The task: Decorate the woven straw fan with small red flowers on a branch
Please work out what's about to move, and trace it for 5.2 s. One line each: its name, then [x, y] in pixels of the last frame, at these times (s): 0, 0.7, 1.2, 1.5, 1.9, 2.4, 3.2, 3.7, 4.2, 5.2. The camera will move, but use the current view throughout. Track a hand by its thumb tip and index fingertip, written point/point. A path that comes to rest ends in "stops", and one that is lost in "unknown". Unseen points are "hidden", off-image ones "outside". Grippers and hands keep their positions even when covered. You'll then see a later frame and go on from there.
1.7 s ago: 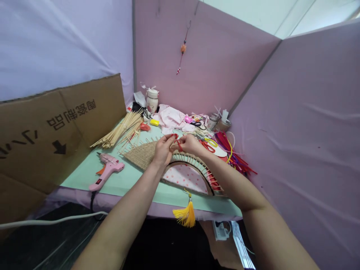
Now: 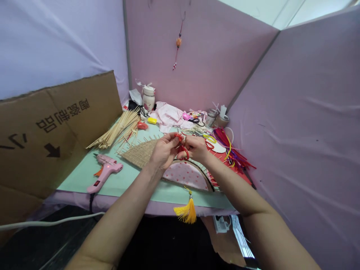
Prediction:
small red-handled scissors: [183, 149] [180, 145] [178, 146] [178, 147] [178, 147] [176, 147] [174, 139] [171, 134] [177, 132] [177, 132]
small red flower: [179, 137] [171, 132] [174, 134] [175, 138] [173, 138] [171, 138] [168, 130] [164, 131] [163, 136] [190, 161]
left hand: [183, 135]/[178, 136] [175, 131]/[172, 132] [178, 133]/[175, 134] [177, 136]/[176, 137] [177, 136]/[175, 136] [174, 137]/[172, 136] [170, 130]/[169, 129] [166, 128]/[163, 129] [166, 136]/[161, 135] [191, 161]/[186, 159]
right hand: [178, 157]/[191, 149] [177, 144]/[184, 147] [174, 142]/[178, 146] [175, 143]/[178, 148] [175, 145]/[177, 147] [175, 145]/[175, 147] [182, 141]/[177, 140] [169, 135]/[171, 135] [177, 124]/[177, 124] [191, 163]/[188, 161]

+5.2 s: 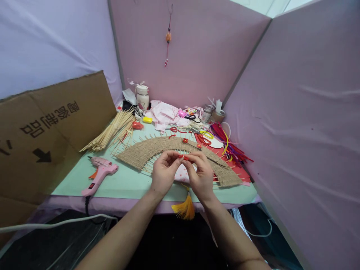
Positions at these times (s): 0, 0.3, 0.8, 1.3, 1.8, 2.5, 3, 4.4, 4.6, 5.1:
small red flower: [183, 157] [184, 158] [186, 157] [183, 158] [184, 160] [184, 159] [185, 159] [187, 163] stops
left hand: [185, 158]/[179, 156] [187, 159]/[181, 157] [187, 160]/[183, 155] [186, 158]/[183, 157] [187, 161]/[185, 159] [186, 160]/[185, 159] [184, 159]/[183, 159] [187, 162]/[187, 162] stops
right hand: [185, 160]/[182, 158] [186, 161]/[184, 161] [188, 155]/[185, 158] [187, 158]/[187, 158] [187, 158]/[187, 160] [186, 160]/[186, 159] [189, 161]/[190, 156] [191, 160]/[189, 163] [192, 159]/[190, 161] [191, 164]/[189, 166]

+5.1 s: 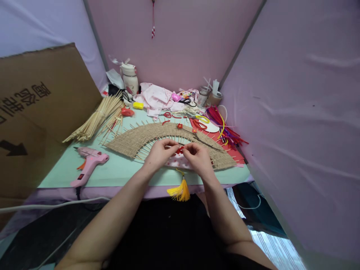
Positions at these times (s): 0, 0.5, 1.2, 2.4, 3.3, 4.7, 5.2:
small red flower: [181, 149] [181, 149] [182, 146] [181, 147] [182, 149] [182, 159] [182, 160]
left hand: [180, 146]/[180, 147] [181, 149]/[181, 150] [184, 149]/[179, 144] [185, 150]/[180, 146] [183, 151]/[179, 151] [184, 156]/[181, 157] [184, 157]/[181, 158]
right hand: [184, 150]/[182, 151] [184, 149]/[183, 150] [186, 147]/[186, 151] [185, 151]/[185, 151] [184, 150]/[184, 152] [186, 161]/[188, 164] [186, 160]/[187, 162]

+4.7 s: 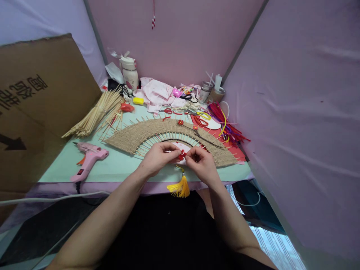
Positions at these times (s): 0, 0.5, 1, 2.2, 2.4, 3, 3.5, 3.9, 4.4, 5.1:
small red flower: [182, 155] [182, 156] [181, 158] [180, 151] [181, 151] [179, 154] [178, 158] [177, 162] [178, 143] [179, 148]
left hand: [184, 153]/[181, 153] [184, 153]/[181, 154] [181, 154]/[182, 157] [180, 149]/[177, 149] [181, 149]/[180, 149] [179, 149]/[179, 150] [178, 154]/[179, 157] [177, 160]/[174, 164] [173, 143]/[173, 144] [179, 147]/[177, 148]
right hand: [186, 157]/[188, 160] [186, 156]/[187, 159] [184, 154]/[183, 156] [183, 149]/[183, 151] [184, 148]/[183, 152] [183, 151]/[183, 154] [182, 155]/[182, 158] [181, 159]/[179, 162] [183, 145]/[182, 145] [182, 146]/[181, 148]

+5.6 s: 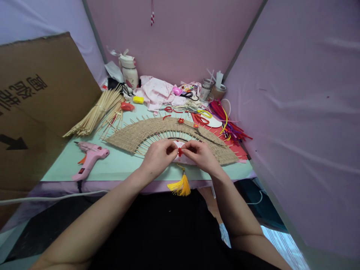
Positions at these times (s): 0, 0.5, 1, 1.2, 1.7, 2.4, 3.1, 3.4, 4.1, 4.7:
small red flower: [179, 152] [180, 156] [179, 157] [180, 158] [180, 161] [179, 149] [180, 144] [178, 141] [179, 141] [177, 129]
left hand: [177, 149]/[176, 153] [178, 152]/[178, 154] [178, 152]/[178, 156] [179, 153]/[179, 157] [178, 157]/[176, 162] [182, 145]/[181, 146] [179, 142]/[180, 142] [177, 141]/[178, 138] [176, 140]/[176, 133] [179, 129]/[182, 128]
right hand: [181, 150]/[181, 152] [182, 152]/[182, 155] [182, 152]/[182, 156] [182, 153]/[183, 157] [182, 157]/[180, 159] [184, 145]/[184, 148] [183, 141]/[182, 144] [180, 142]/[180, 141] [181, 138]/[181, 139] [178, 125]/[177, 129]

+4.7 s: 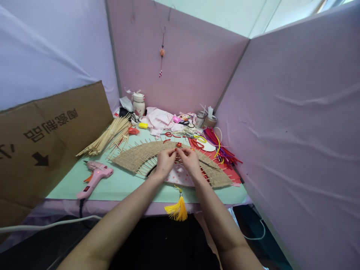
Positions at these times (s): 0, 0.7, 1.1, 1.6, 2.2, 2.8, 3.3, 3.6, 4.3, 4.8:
left hand: [178, 152]/[181, 151] [176, 152]/[179, 155] [179, 152]/[180, 151] [180, 152]/[179, 151] [178, 154]/[180, 150] [179, 155]/[180, 154] [177, 154]/[177, 153] [178, 156]/[179, 155] [179, 159]/[183, 159] [178, 155]/[181, 156]
right hand: [178, 149]/[176, 152] [179, 151]/[177, 154] [183, 149]/[181, 150] [180, 152]/[178, 152] [182, 151]/[181, 153] [181, 150]/[180, 151] [178, 153]/[179, 158] [180, 156]/[182, 158] [180, 157]/[184, 162] [183, 153]/[183, 157]

